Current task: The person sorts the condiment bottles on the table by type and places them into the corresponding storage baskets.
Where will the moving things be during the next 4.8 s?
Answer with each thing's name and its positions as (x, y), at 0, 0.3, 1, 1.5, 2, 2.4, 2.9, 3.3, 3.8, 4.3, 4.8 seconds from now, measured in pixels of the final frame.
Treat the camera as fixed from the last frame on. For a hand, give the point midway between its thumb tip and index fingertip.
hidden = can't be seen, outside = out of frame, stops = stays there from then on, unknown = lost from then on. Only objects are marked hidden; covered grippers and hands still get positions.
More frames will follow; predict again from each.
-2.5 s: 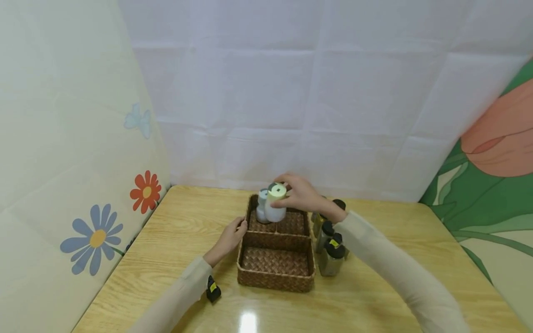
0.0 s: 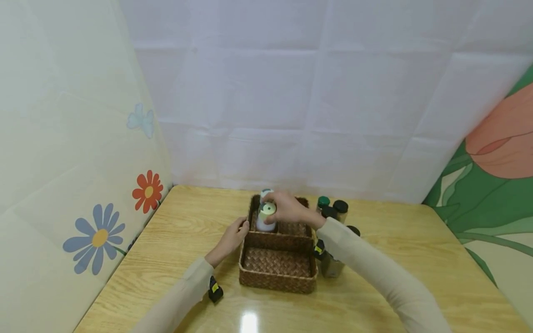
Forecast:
right hand: (273, 213) (273, 213) (271, 218) (271, 218) (270, 215) (271, 212) (276, 209) (285, 208) (294, 213) (303, 213) (311, 211)

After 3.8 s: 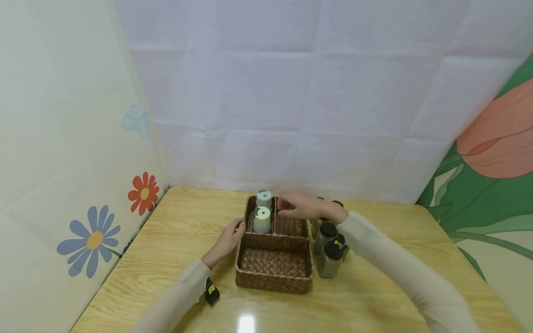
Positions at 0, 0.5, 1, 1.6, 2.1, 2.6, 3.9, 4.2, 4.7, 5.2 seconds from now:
right hand: (288, 214) (297, 213) (305, 212) (319, 204) (326, 203) (330, 203) (326, 200) stops

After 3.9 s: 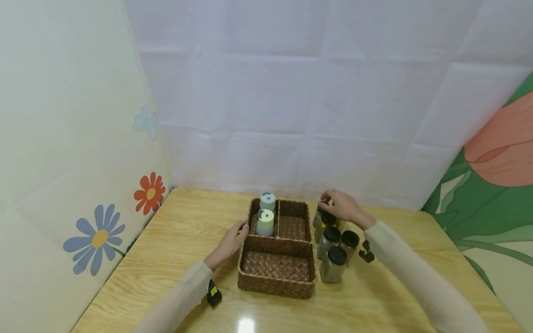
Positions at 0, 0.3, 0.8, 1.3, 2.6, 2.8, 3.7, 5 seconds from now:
small spice bottle with green cap: (320, 212) (320, 212) (318, 211) (319, 210) (319, 208) (319, 207) (320, 196) (308, 194)
right hand: (330, 203) (328, 204) (327, 205) (326, 204) (328, 198) (328, 197) (328, 185) (316, 183)

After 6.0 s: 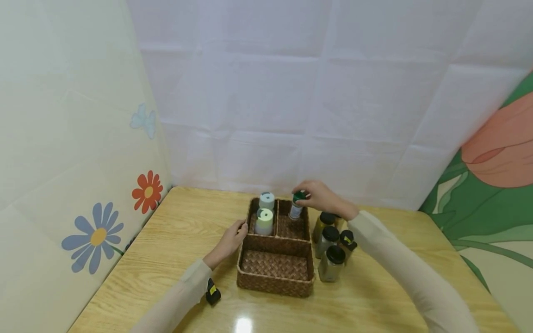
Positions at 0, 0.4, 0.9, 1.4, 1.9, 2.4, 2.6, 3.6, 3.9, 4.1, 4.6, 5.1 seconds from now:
right hand: (304, 199) (302, 200) (304, 202) (301, 203) (300, 203) (304, 203) (307, 202) (317, 209) (320, 213) (323, 218) (328, 230) (333, 236)

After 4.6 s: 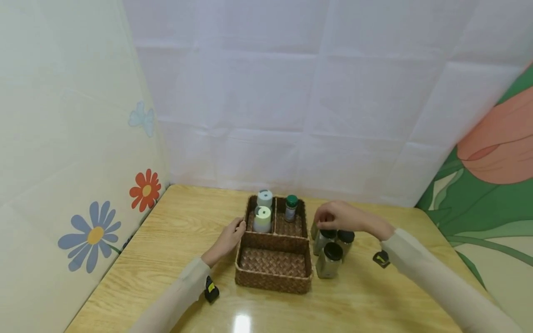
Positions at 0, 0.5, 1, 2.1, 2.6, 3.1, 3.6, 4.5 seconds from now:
black-lidded glass jar of white seasoning: (323, 240) (323, 238) (321, 238) (319, 238) (320, 232) (322, 226) (324, 219) (315, 206)
right hand: (326, 227) (331, 233) (328, 234) (324, 233) (329, 229) (332, 222) (331, 212) (322, 199)

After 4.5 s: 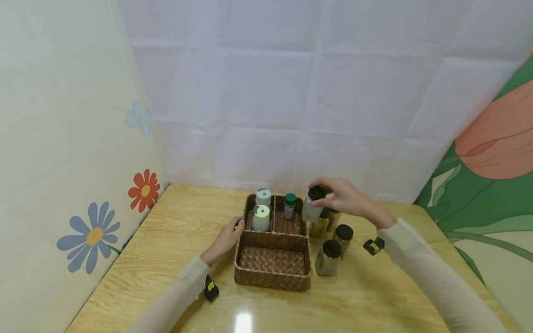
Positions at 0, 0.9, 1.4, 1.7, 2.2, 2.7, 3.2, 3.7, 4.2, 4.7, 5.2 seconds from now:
black-lidded glass jar of white seasoning: (313, 204) (303, 204) (295, 207) (294, 209) (294, 212) (291, 214) stops
right hand: (320, 197) (308, 199) (302, 203) (301, 204) (299, 207) stops

